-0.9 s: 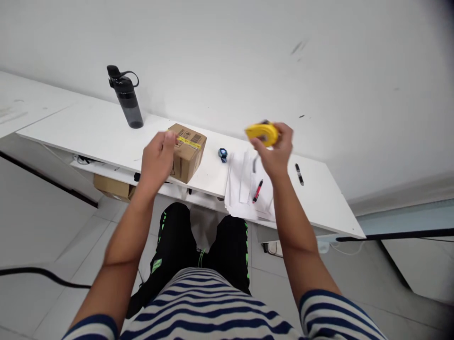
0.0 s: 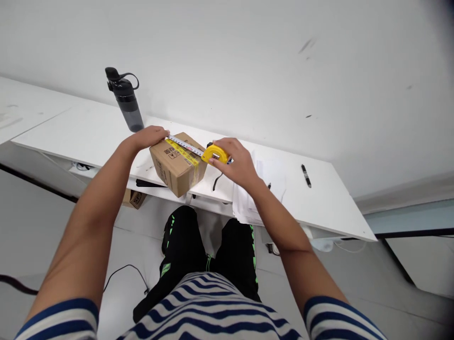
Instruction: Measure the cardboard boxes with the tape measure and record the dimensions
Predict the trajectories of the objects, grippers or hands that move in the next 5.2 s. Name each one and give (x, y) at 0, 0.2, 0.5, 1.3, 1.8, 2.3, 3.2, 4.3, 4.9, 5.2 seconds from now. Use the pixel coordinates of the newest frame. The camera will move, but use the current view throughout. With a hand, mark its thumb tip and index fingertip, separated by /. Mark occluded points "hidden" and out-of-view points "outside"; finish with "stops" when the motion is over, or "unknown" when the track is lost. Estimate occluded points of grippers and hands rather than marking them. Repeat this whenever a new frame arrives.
yellow tape measure: (215, 155) (208, 164) (204, 174) (198, 168) (213, 134) (215, 134) (217, 167) (194, 154) (179, 146) (257, 152)
cardboard box with yellow tape: (179, 163) (181, 163) (185, 164) (195, 166) (195, 166) (195, 166) (188, 157) (192, 174) (190, 170) (189, 156)
left hand: (169, 131)/(163, 138) (179, 138)/(170, 143) (182, 138)/(175, 145) (183, 152)/(186, 153) (157, 158)/(152, 171) (174, 157)/(169, 173) (189, 156)/(180, 139) (180, 165)/(174, 151) (179, 161)/(170, 147) (179, 155)/(169, 141)
right hand: (214, 158)/(214, 143) (205, 168)/(202, 148) (198, 176)/(196, 154) (192, 179)/(203, 151) (217, 143)/(209, 123) (216, 140)/(209, 129) (216, 167)/(222, 153) (196, 160)/(189, 148) (184, 150)/(177, 136) (257, 150)/(257, 143)

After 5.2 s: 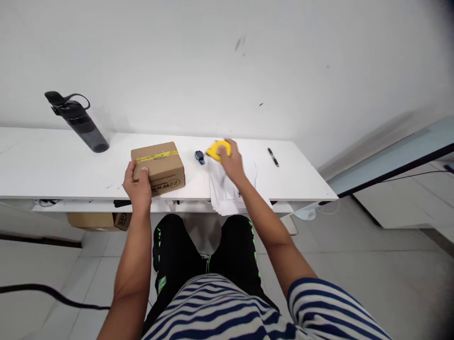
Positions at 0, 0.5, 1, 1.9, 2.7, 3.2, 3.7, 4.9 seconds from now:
yellow tape measure: (219, 150) (243, 166) (245, 166) (245, 166) (247, 164) (255, 167) (256, 170) (257, 171)
left hand: (144, 170)/(132, 159) (208, 158)/(198, 148) (205, 158)/(202, 152) (205, 159)/(202, 152) (225, 183)/(226, 180) (202, 198)/(204, 194) (202, 157)/(199, 153) (203, 158)/(200, 149)
right hand: (217, 148)/(218, 142) (247, 162)/(246, 160) (249, 162)/(248, 161) (249, 161)/(248, 161) (250, 161)/(254, 157) (260, 164)/(260, 161) (261, 167)/(259, 166) (262, 167)/(260, 167)

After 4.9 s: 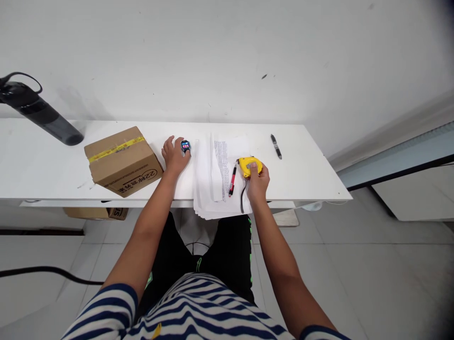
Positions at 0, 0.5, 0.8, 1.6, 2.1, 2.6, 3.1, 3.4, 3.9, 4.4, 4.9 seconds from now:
yellow tape measure: (250, 167) (255, 162) (256, 166) (115, 164) (144, 137) (182, 163) (250, 166) (245, 167) (165, 188) (132, 219) (159, 241)
left hand: (187, 151)/(183, 140) (196, 203)/(194, 196) (170, 226)/(170, 220) (67, 184)/(68, 196) (92, 163)/(89, 177) (155, 161)/(150, 176) (188, 154)/(179, 143) (189, 154)/(183, 143) (149, 195)/(151, 191) (115, 223)/(121, 228) (156, 243)/(151, 249)
right hand: (255, 164)/(254, 161) (256, 162)/(261, 158) (253, 168)/(267, 166) (130, 168)/(104, 148) (152, 144)/(140, 127) (188, 179)/(187, 143) (247, 171)/(259, 157) (243, 172)/(253, 157) (174, 198)/(165, 175) (147, 209)/(143, 182) (166, 150)/(173, 139)

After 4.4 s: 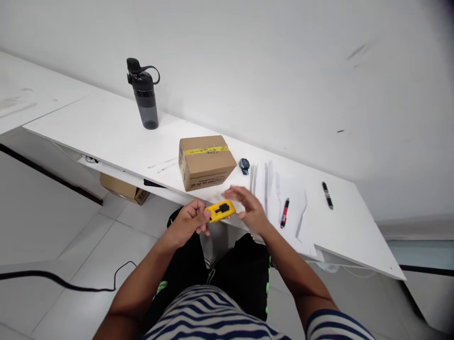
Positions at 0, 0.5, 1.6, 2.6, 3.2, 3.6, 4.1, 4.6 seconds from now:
yellow tape measure: (221, 211) (216, 239) (240, 168) (226, 180) (217, 166) (241, 160) (259, 174) (231, 160)
cardboard box with yellow tape: (206, 161) (206, 161) (206, 161) (206, 161) (206, 161) (219, 175) (204, 171) (192, 167)
left hand: (211, 209)/(202, 214) (215, 239)/(203, 242) (217, 152)/(211, 161) (205, 130)/(204, 124) (208, 133)/(200, 136) (235, 134)/(226, 142) unknown
right hand: (239, 208)/(231, 180) (229, 156)/(234, 148) (233, 184)/(243, 154) (224, 185)/(236, 164) (216, 176)/(227, 155) (233, 169)/(251, 146) (255, 176)/(268, 161) (227, 172)/(234, 141)

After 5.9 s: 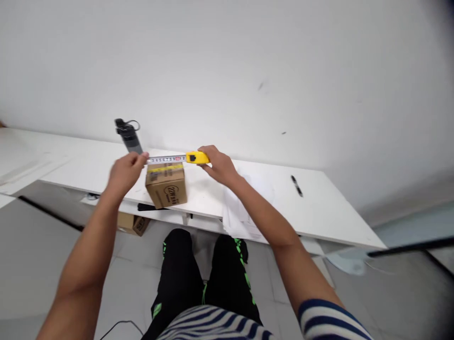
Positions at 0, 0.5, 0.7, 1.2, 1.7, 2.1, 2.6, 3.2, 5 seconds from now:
yellow tape measure: (198, 158) (244, 234) (243, 215) (241, 197) (241, 196) (241, 195) (239, 196) (239, 195) (183, 180)
red pen: (258, 208) (258, 208) (258, 208) (265, 191) (273, 205) (271, 206) (269, 204) (269, 205) (238, 206)
left hand: (151, 159)/(149, 171) (247, 242)/(244, 223) (253, 224)/(245, 208) (249, 206)/(241, 193) (247, 205)/(241, 190) (248, 204)/(240, 192) (245, 204)/(238, 195) (246, 205)/(238, 194) (169, 171)/(180, 170)
right hand: (203, 167)/(198, 156) (245, 248)/(256, 228) (279, 211)/(256, 212) (263, 188)/(257, 189) (259, 197)/(258, 209) (255, 201)/(257, 210) (254, 200)/(256, 210) (255, 201)/(257, 210) (177, 198)/(175, 164)

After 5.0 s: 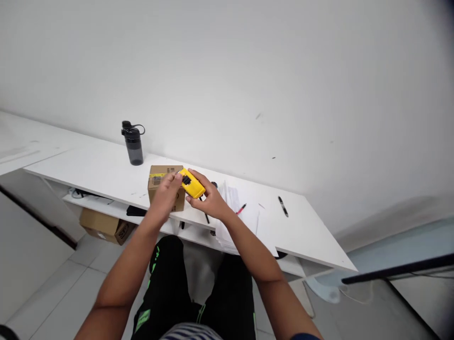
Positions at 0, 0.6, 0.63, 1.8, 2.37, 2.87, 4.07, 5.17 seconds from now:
yellow tape measure: (192, 183) (198, 171) (197, 172) (171, 188) (192, 177) (177, 171) (200, 183) (214, 217)
cardboard box with yellow tape: (163, 184) (163, 184) (163, 184) (163, 184) (168, 191) hidden (168, 194) (175, 181)
left hand: (181, 173)/(187, 175) (151, 172)/(144, 179) (152, 174)/(145, 181) (174, 163)/(167, 166) (177, 166)/(171, 168) unknown
right hand: (186, 199)/(187, 168) (199, 171)/(197, 171) (199, 172)/(197, 173) (166, 194)/(179, 178) (187, 182)/(196, 175) (171, 176)/(177, 169) (200, 190)/(200, 182) (218, 213)/(210, 211)

